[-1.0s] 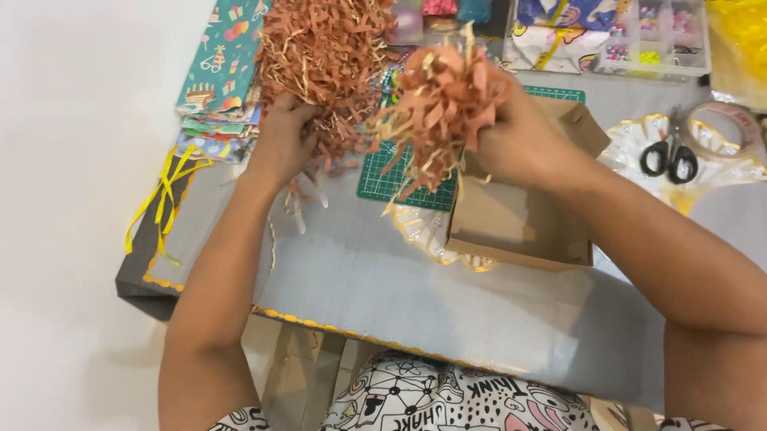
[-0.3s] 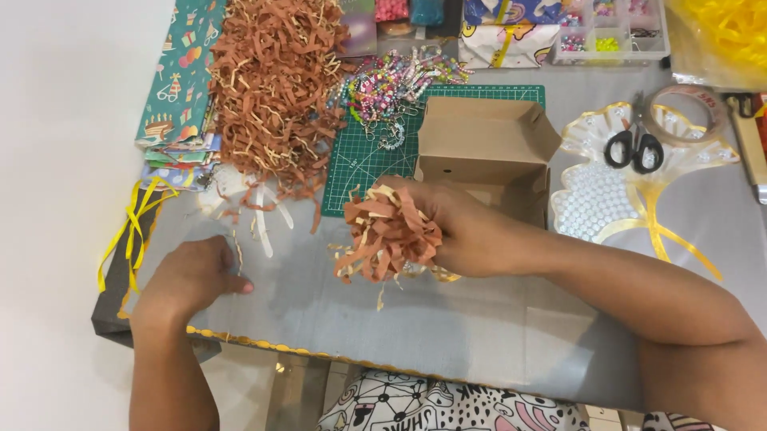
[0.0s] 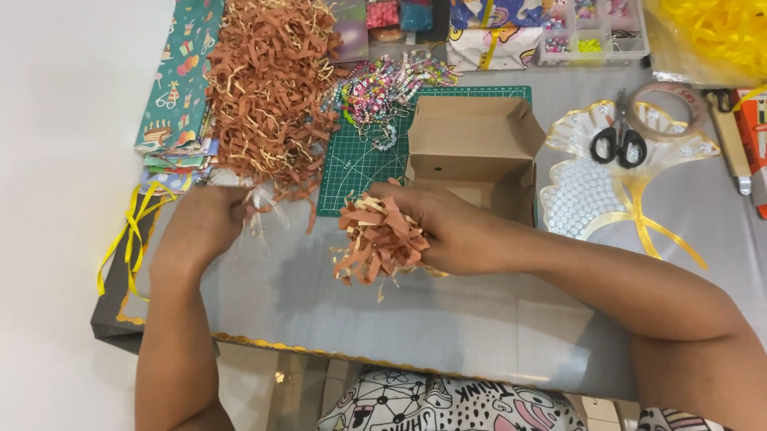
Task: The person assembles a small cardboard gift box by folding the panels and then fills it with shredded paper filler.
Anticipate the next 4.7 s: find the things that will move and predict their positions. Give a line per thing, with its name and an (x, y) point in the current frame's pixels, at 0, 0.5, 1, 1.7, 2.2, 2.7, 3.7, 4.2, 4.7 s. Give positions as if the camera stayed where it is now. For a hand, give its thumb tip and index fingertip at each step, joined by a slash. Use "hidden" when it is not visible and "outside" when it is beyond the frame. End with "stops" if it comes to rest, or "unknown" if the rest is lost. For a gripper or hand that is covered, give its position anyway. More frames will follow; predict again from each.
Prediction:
handful of brown and cream shredded paper: (381, 238) (392, 216) (443, 123) (440, 84) (324, 111) (265, 96) (369, 129) (468, 168) (457, 173)
left hand: (246, 207)/(238, 220) (378, 158)/(384, 146) (410, 132)/(439, 110) (364, 69)/(359, 94) (342, 144)/(320, 76) (255, 125)/(257, 106) (391, 188)/(386, 143) (418, 183)/(439, 136) (420, 177)/(441, 179)
right hand: (386, 239)/(367, 236) (384, 231)/(357, 199) (437, 140)/(449, 113) (490, 75)/(490, 46) (370, 117)/(320, 100) (419, 204)/(444, 200) (370, 155)/(373, 94) (513, 182)/(535, 171) (446, 220)/(458, 130)

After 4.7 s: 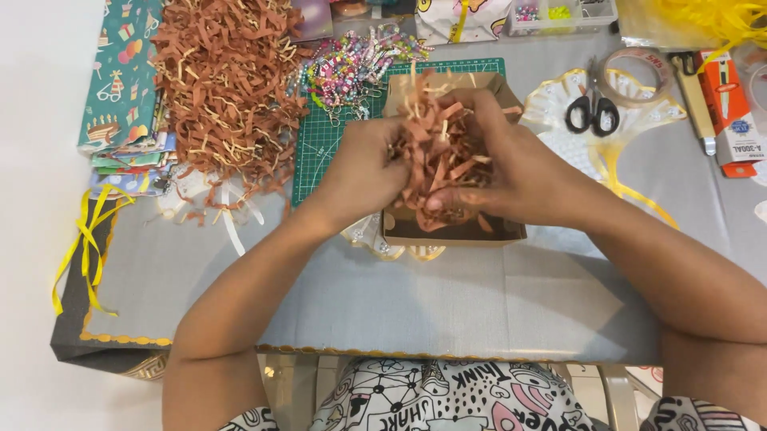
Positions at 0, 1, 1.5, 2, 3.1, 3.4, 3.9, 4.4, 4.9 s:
handful of brown and cream shredded paper: (441, 153) (450, 137) (440, 160) (440, 164) (440, 160) (442, 169) (449, 154) (441, 182) (442, 153)
small brown cardboard box: (455, 174) (455, 174) (455, 174) (455, 174) (455, 174) (455, 174) (455, 174) (455, 174) (447, 134)
left hand: (403, 160)/(424, 161) (387, 163)/(393, 153) (445, 184)/(417, 129) (421, 182)/(430, 135) (421, 170)/(432, 112) (425, 176)/(429, 150) (443, 180)/(459, 143) (386, 266)/(396, 223) (365, 158)/(377, 122)
right hand: (433, 203)/(439, 108) (508, 156)/(493, 143) (447, 196)/(465, 157) (479, 170)/(449, 144) (488, 157)/(474, 143) (487, 156)/(474, 146) (448, 207)/(470, 132) (502, 223)/(478, 198) (527, 194)/(512, 208)

